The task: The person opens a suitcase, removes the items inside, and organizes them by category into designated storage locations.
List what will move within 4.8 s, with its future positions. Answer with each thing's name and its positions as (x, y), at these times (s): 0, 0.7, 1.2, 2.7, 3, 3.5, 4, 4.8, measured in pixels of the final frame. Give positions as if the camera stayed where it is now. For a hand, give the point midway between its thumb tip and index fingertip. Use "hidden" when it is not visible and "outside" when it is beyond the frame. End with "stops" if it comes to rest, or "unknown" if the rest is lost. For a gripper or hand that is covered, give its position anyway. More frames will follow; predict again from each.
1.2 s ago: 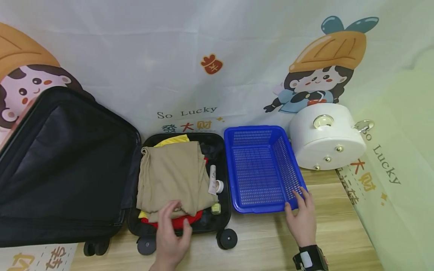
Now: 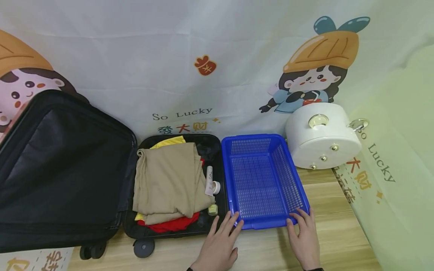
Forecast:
left hand: (234, 228) (211, 213) (144, 196) (158, 199) (159, 200) (153, 199) (155, 197) (152, 193)
right hand: (278, 211) (265, 202) (205, 194) (193, 195) (195, 192) (193, 194) (187, 196) (193, 192)

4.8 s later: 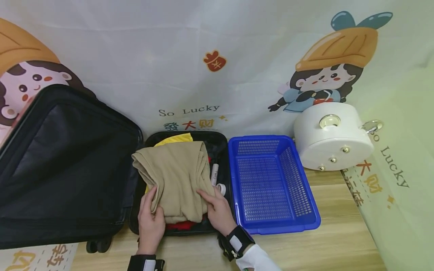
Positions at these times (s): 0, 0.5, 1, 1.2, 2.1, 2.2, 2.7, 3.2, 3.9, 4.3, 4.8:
folded khaki pants: (176, 180) (210, 170) (261, 175) (270, 179) (268, 186) stops
folded yellow shirt: (176, 139) (176, 139) (176, 139) (176, 139) (176, 139) (176, 139) (176, 139) (176, 139) (175, 174) stops
left hand: (158, 191) (188, 183) (241, 187) (248, 188) (246, 211) (245, 212) (246, 206) (179, 188) (155, 192) (161, 190) (160, 191)
right hand: (199, 191) (223, 188) (271, 192) (276, 193) (262, 201) (261, 200) (259, 196) (221, 192) (189, 197) (184, 197) (183, 196)

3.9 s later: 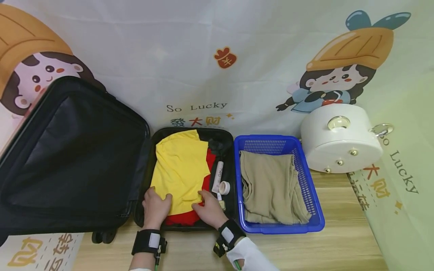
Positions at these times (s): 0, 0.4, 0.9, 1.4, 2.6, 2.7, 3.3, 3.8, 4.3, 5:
folded yellow shirt: (180, 171) (180, 171) (181, 171) (181, 170) (180, 170) (181, 170) (216, 171) (268, 178) (271, 185) (271, 184)
left hand: (160, 187) (165, 186) (165, 187) (167, 182) (168, 182) (166, 181) (198, 181) (247, 193) (257, 208) (256, 225)
right hand: (193, 194) (189, 194) (187, 193) (194, 177) (191, 169) (192, 168) (229, 165) (277, 172) (277, 188) (267, 205)

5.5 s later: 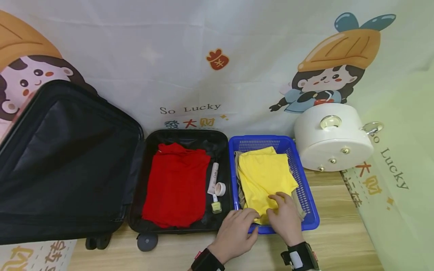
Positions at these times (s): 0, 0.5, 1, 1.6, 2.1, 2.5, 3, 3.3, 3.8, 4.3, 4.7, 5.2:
folded red shirt: (177, 185) (177, 185) (175, 185) (176, 185) (176, 185) (177, 185) (178, 185) (179, 186) (182, 186) (199, 186) (235, 174) (268, 171)
left hand: (250, 216) (184, 193) (158, 199) (160, 202) (165, 199) (165, 197) (165, 193) (162, 194) (159, 188) (174, 181) (209, 173) (245, 177)
right hand: (261, 198) (221, 195) (194, 196) (190, 200) (186, 200) (184, 202) (190, 197) (196, 194) (199, 185) (217, 177) (251, 167) (281, 171)

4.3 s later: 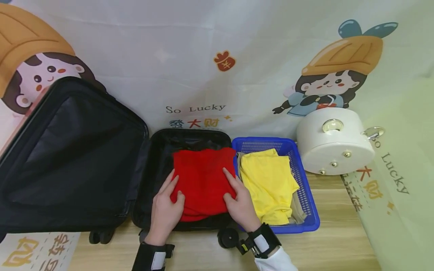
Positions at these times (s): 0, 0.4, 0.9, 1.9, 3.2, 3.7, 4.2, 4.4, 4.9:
folded red shirt: (203, 183) (239, 172) (270, 171) (269, 181) stops
white cosmetic organizer with drawers: (334, 142) (334, 142) (334, 142) (334, 142) (334, 142) (334, 142) (334, 142) (334, 142) (339, 152)
left hand: (178, 179) (212, 171) (247, 177) (246, 208) (202, 194) (185, 204) stops
right hand: (220, 176) (254, 167) (282, 172) (271, 199) (270, 205) (304, 179) (327, 143) (331, 143) (336, 154)

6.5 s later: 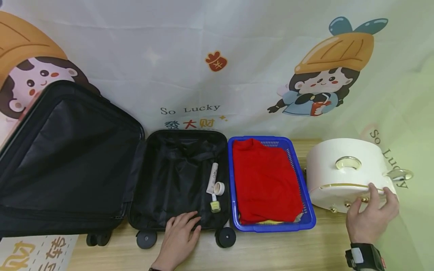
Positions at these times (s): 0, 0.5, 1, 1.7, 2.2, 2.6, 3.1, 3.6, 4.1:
small white cream jar: (219, 188) (219, 188) (219, 188) (221, 189) (219, 179) (233, 164) (306, 181) (349, 192) hidden
left hand: (197, 215) (211, 195) (208, 185) (216, 186) (216, 177) (229, 161) (296, 177) (336, 189) (329, 200)
right hand: (350, 187) (352, 193) (352, 206) (358, 215) (351, 214) stops

